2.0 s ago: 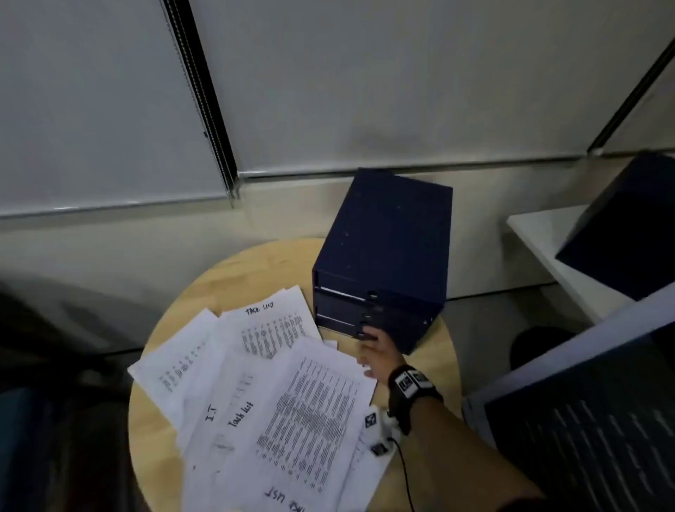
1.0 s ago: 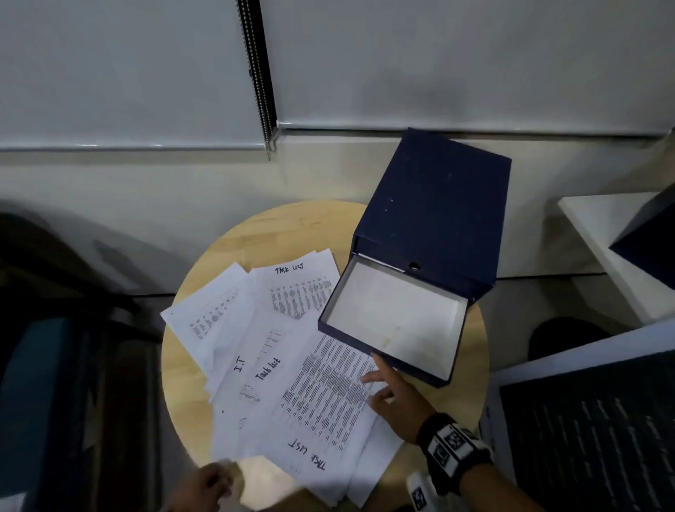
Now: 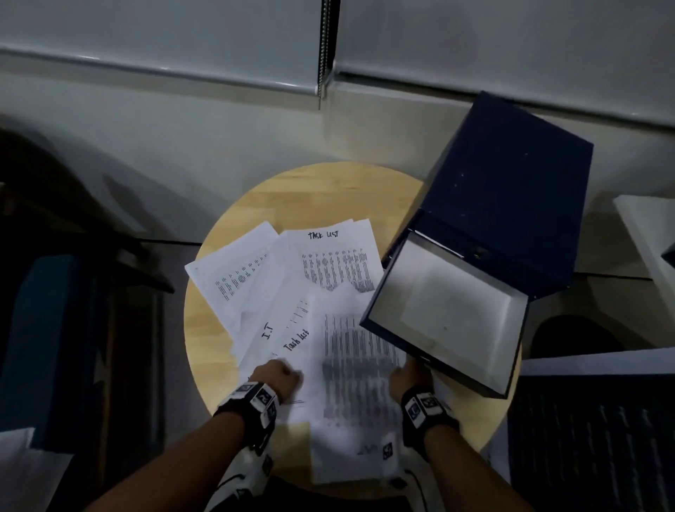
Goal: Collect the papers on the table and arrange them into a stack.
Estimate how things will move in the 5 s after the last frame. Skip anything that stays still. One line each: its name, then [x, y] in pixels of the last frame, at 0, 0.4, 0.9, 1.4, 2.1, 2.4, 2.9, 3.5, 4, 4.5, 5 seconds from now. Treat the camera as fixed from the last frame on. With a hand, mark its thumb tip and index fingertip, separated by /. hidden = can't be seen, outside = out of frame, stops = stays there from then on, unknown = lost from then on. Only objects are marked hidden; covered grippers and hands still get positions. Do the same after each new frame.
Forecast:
main stack of printed papers: [353, 380] [347, 379] [330, 376] [288, 335] [214, 344] [195, 356] [188, 368] [190, 331] [202, 303] [167, 301] [250, 314]
printed sheets headed HR: hidden hidden hidden [353, 408] [333, 376] [321, 368] [315, 363] [308, 292] [308, 203] [274, 277] [260, 309]
left hand: [299, 373]/[291, 386] [302, 376]/[292, 391] [293, 351]/[282, 349] [252, 338]/[249, 323] [172, 350]/[177, 334] [152, 363]/[155, 351] [146, 378]/[150, 365] [159, 340]/[155, 326] [170, 307]/[171, 287] [207, 303]/[205, 284] [214, 312]/[204, 281]
right hand: [399, 370]/[413, 351] [391, 353]/[403, 353] [369, 377]/[403, 352] [343, 363]/[350, 346] [351, 370]/[387, 338] [348, 336]/[345, 326] [333, 328]/[331, 300] [349, 262]/[340, 250] [378, 183]/[371, 158] [321, 237]/[326, 214] [291, 291]/[314, 268]

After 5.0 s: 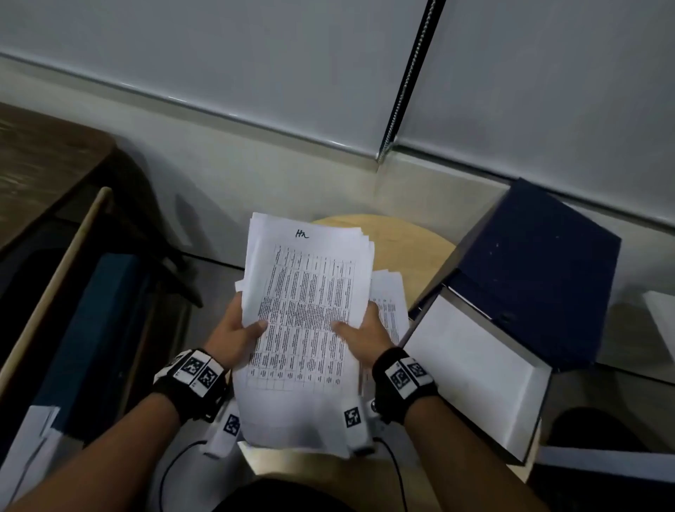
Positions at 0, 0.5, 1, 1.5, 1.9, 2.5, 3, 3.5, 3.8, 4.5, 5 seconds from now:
main stack of printed papers: [304, 329] [290, 322] [251, 323] [254, 324] [254, 327] [247, 334] [254, 341] [265, 345] [265, 345] [250, 328] [276, 335]
printed sheets headed HR: [304, 329] [290, 322] [251, 323] [254, 324] [254, 327] [247, 334] [254, 341] [265, 345] [265, 345] [250, 328] hidden
printed sheets headed Task List: [372, 304] [372, 304] [365, 335] [366, 340] [363, 341] [347, 344] [332, 336] [335, 330] [340, 330] [335, 243] [276, 335]
left hand: [267, 324]/[261, 296] [257, 339]/[251, 346] [219, 343]/[212, 356] [221, 344]/[212, 356] [219, 350]/[213, 361] [212, 354]/[206, 366] [223, 364]/[216, 375] [232, 368]/[222, 377] [234, 366]/[223, 376] [231, 347]/[227, 356] [233, 334]/[245, 334]
right hand: [334, 318]/[355, 303] [337, 329]/[345, 315] [381, 382]/[397, 380] [387, 384]/[388, 390] [389, 390]/[403, 382] [380, 386]/[392, 368] [372, 384]/[365, 343] [370, 373]/[363, 349] [358, 369]/[361, 347] [388, 277]/[390, 264] [324, 358]/[331, 335]

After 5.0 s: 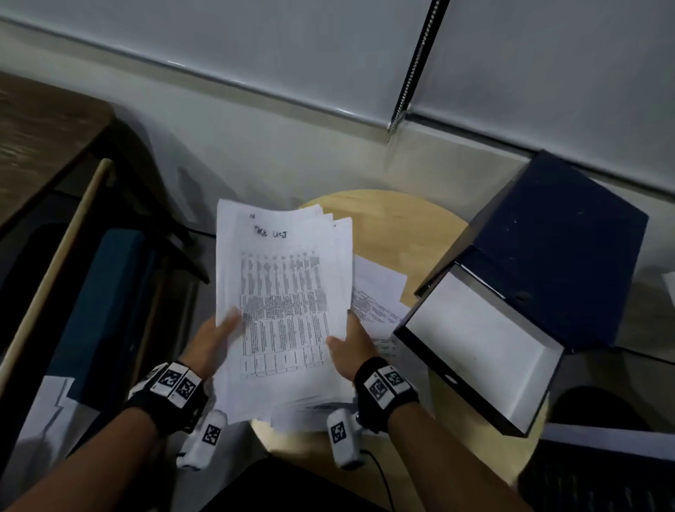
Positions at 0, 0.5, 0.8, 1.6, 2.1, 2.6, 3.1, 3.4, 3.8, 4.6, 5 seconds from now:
main stack of printed papers: [283, 311] [256, 300] [246, 308] [231, 276] [251, 278] [314, 303] [349, 300] [422, 293] [439, 304] [494, 284] [486, 289]
printed sheets headed Task List: [283, 311] [256, 303] [246, 311] [231, 276] [251, 278] hidden hidden hidden hidden hidden hidden
printed sheets headed I.T: [311, 419] [340, 381] [336, 375] [352, 346] [400, 215] [318, 321] [347, 310] [425, 301] [447, 308] [501, 285] [492, 288]
printed sheets headed TASKLIST in bold: hidden [340, 304] [340, 304] [340, 304] [340, 304] [340, 304] [340, 304] [340, 304] [340, 313] [337, 315] [352, 316]
left hand: [240, 310]/[251, 310] [219, 327]/[222, 319] [208, 335]/[213, 326] [205, 305]/[205, 294] [237, 300]/[235, 296] [259, 305]/[275, 303] [306, 315]/[307, 295] [285, 328]/[289, 329] [303, 334]/[278, 317] [282, 315]/[270, 320] [304, 321]/[300, 321]
right hand: [332, 336]/[339, 312] [360, 347]/[351, 311] [362, 349]/[356, 326] [383, 322]/[377, 299] [445, 241]/[446, 221] [369, 317]/[371, 291] [385, 321]/[385, 305] [446, 313]/[449, 307] [465, 329]/[466, 326] [508, 312]/[516, 302] [500, 315]/[506, 311]

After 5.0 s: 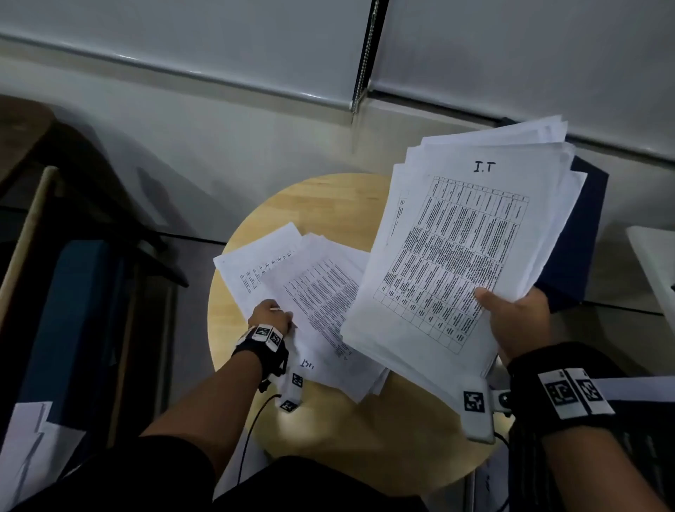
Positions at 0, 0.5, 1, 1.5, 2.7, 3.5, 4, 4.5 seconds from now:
main stack of printed papers: [459, 262] [461, 263] [459, 265] [447, 258] [348, 292] [417, 282] [418, 277] [414, 265]
printed sheets headed TASKLIST in bold: [322, 306] [327, 303] [328, 302] [320, 299] [342, 289] [409, 285] [411, 277] [409, 265]
blank-backed white sheets: hidden hidden hidden hidden hidden [315, 302] [297, 304] [281, 247]
left hand: [285, 315]/[281, 315] [295, 313]/[267, 296] [311, 300]/[270, 300] [290, 298]/[287, 290] [289, 252]/[270, 227] [273, 300]/[268, 297] [286, 301]/[274, 302] [243, 238]/[239, 232]
right hand: [474, 287]/[479, 282] [478, 291]/[484, 287] [478, 292]/[484, 289] [470, 288]/[475, 281] [402, 275]/[383, 278] [445, 308]/[451, 286] [447, 301]/[452, 284] [442, 292]/[446, 272]

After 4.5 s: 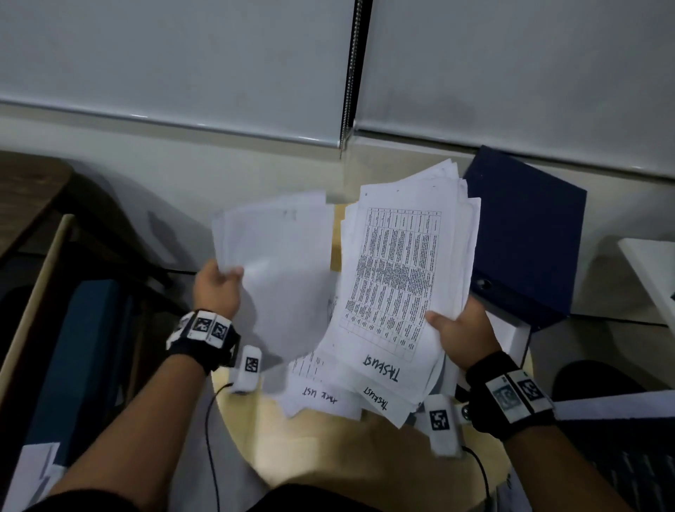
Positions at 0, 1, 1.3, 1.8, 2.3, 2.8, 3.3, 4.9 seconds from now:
main stack of printed papers: [401, 287] [341, 308] [351, 303] [425, 284] [426, 287] [416, 283] [398, 294] [380, 326]
blank-backed white sheets: [276, 277] [338, 308] [351, 303] [419, 287] [420, 290] [411, 286] [398, 294] hidden
printed sheets headed Task List: [316, 389] hidden hidden [322, 334] [325, 331] [314, 295] [309, 189] [375, 335]
printed sheets headed Task List: [254, 293] [254, 293] [254, 293] [254, 293] [254, 293] [254, 293] [254, 293] [286, 315]
left hand: [240, 270]/[236, 264] [284, 254]/[260, 240] [299, 251]/[293, 256] [302, 355]/[271, 341] [296, 348]/[287, 345] [266, 304]/[268, 299] [221, 216]/[229, 213] [295, 357]/[258, 358]
right hand: [428, 312]/[432, 292] [381, 291]/[386, 292] [398, 318]/[403, 302] [453, 308]/[464, 290] [453, 312]/[461, 297] [448, 307]/[458, 287] [402, 300]/[407, 283] [407, 334]/[413, 317]

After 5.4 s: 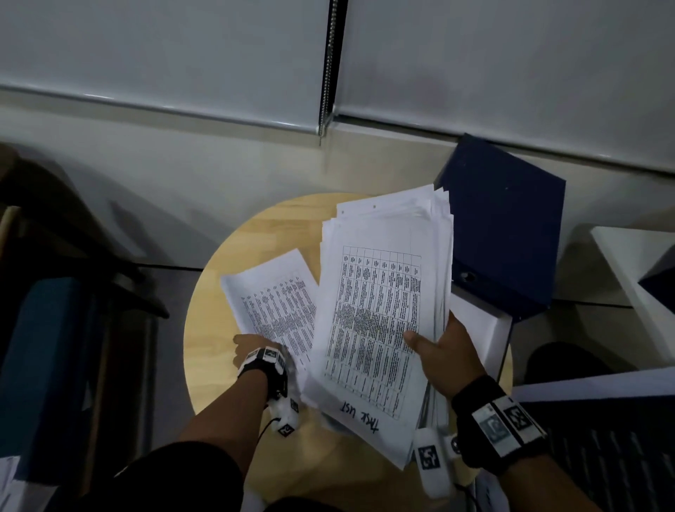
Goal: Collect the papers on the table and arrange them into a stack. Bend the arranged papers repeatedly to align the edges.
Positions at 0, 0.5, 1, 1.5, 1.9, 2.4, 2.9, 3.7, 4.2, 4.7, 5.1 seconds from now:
main stack of printed papers: [380, 322] [372, 318] [302, 300] [302, 304] [289, 332] [282, 307] [278, 311] [285, 313] [278, 313] [279, 316] [272, 296]
printed sheets headed Task List: [374, 329] [367, 325] [321, 315] hidden hidden hidden hidden hidden hidden hidden hidden
printed sheets headed Task List: [276, 311] [251, 284] [254, 280] [297, 292] [286, 321] [280, 296] [277, 326] [283, 331] [276, 333] [274, 338] [267, 312]
left hand: [276, 346]/[249, 341] [207, 306]/[205, 293] [259, 291]/[265, 284] [260, 314]/[255, 299] [238, 329]/[238, 309] [237, 303]/[220, 259] [230, 336]/[227, 300] [236, 322]/[233, 295] [218, 334]/[222, 299] [235, 304]/[247, 288] [223, 320]/[221, 279]
right hand: [407, 331]/[411, 311] [400, 325]/[402, 305] [335, 306]/[338, 278] [352, 282]/[344, 281] [324, 339]/[328, 311] [326, 313]/[330, 285] [321, 341]/[328, 304] [339, 344]/[347, 307] [334, 339]/[356, 299] [333, 319]/[345, 298] [333, 322]/[347, 289]

